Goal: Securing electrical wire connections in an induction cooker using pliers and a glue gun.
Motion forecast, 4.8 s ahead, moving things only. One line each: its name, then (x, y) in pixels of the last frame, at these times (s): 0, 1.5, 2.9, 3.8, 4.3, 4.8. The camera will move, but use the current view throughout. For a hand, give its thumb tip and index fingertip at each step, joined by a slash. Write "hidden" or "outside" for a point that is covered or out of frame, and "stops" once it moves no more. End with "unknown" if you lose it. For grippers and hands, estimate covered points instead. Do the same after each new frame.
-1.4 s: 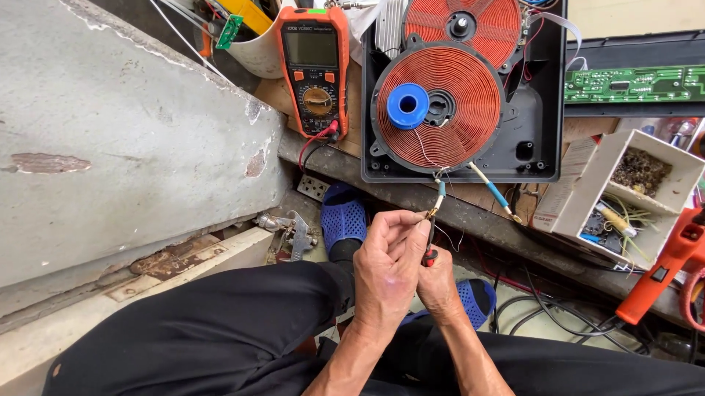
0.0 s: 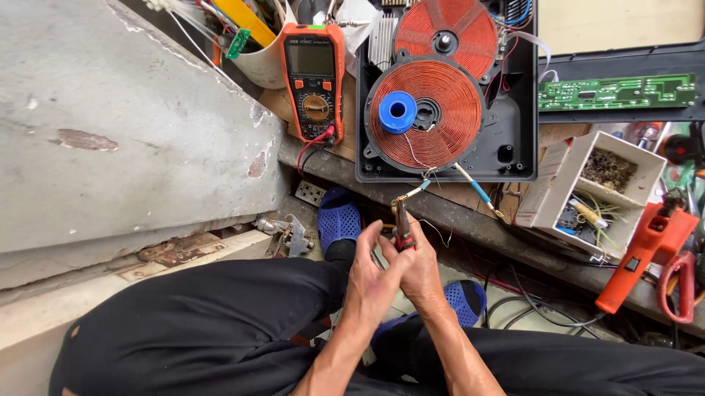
red-handled pliers: (403, 233) (403, 241) (390, 222) stops
thin solder wire strand: (423, 168) (423, 168) (427, 172) (432, 175) stops
left hand: (415, 255)/(384, 226) (422, 256)/(410, 241) (411, 233)/(388, 211) (409, 230)/(386, 208) stops
right hand: (379, 244)/(391, 212) (385, 269)/(390, 276) (426, 232)/(428, 224) (425, 221)/(423, 218) stops

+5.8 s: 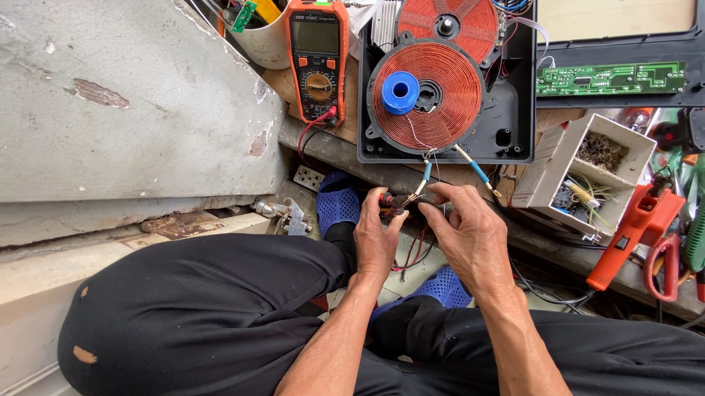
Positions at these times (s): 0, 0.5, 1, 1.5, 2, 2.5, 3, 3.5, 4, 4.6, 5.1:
orange soldering gun: (638, 231) (638, 231) (643, 228) (701, 272) (552, 259) (538, 255) (533, 251) (539, 251) (582, 234) (580, 241) (556, 255)
left hand: (407, 212)/(386, 189) (407, 219)/(389, 193) (403, 217)/(385, 192) (406, 221)/(389, 195) (412, 223)/(395, 198) (413, 223)/(396, 196) (413, 223)/(398, 198) (412, 221)/(397, 198) stops
right hand: (424, 207)/(431, 189) outside (644, 237)/(613, 232) (599, 279)/(624, 238) (501, 274)/(511, 254) (495, 276)/(511, 251) (491, 274)/(507, 245) (495, 270)/(514, 243) (524, 238)/(526, 240) (519, 245)/(530, 246) (505, 265)/(514, 267)

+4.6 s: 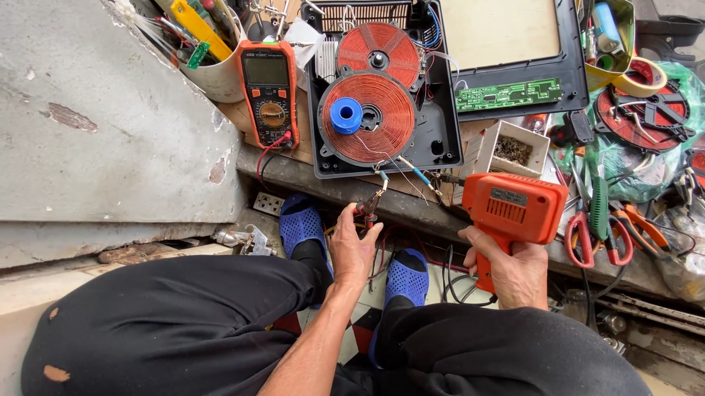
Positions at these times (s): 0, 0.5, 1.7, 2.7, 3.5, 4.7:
orange soldering gun: (512, 211) (497, 227) (502, 231) (504, 231) (502, 228) (478, 222)
right hand: (469, 228)/(479, 228) (462, 248)/(469, 249) (460, 253)/(470, 252) (464, 254)/(480, 246) (459, 249)/(471, 244) (447, 249)/(453, 251)

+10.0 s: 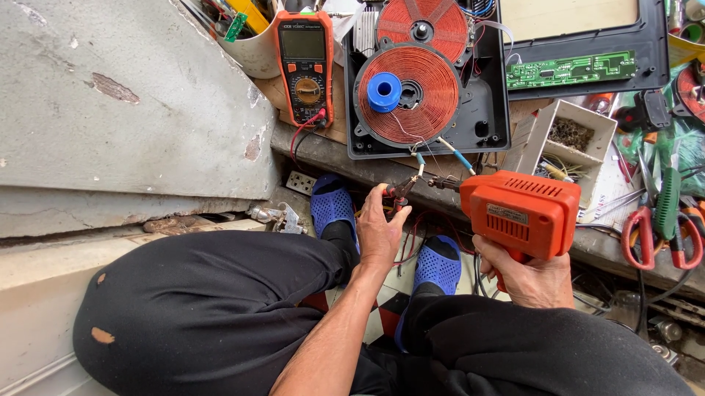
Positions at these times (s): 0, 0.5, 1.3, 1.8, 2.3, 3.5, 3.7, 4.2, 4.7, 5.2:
right hand: (481, 244)/(490, 234) (485, 245)/(504, 211) (484, 246)/(497, 215) (484, 247)/(496, 217) (482, 249)/(493, 223) (483, 251)/(497, 218) stops

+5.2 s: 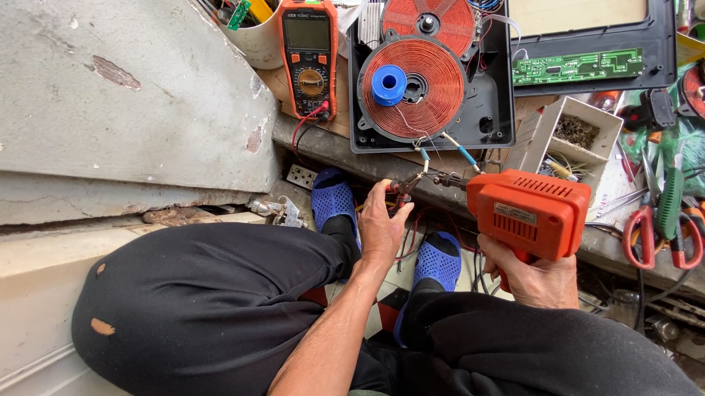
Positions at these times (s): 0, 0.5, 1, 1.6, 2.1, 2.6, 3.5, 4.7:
orange soldering gun: (527, 215) (525, 216) (527, 214) (526, 214) (661, 201) (680, 160) (546, 212) (532, 214)
right hand: (490, 245)/(506, 214) (489, 248)/(504, 216) (489, 244)/(505, 211) (489, 246)/(503, 216) (584, 207)/(601, 201) (626, 177)/(627, 183) (497, 228)/(503, 238) (483, 237)/(496, 229)

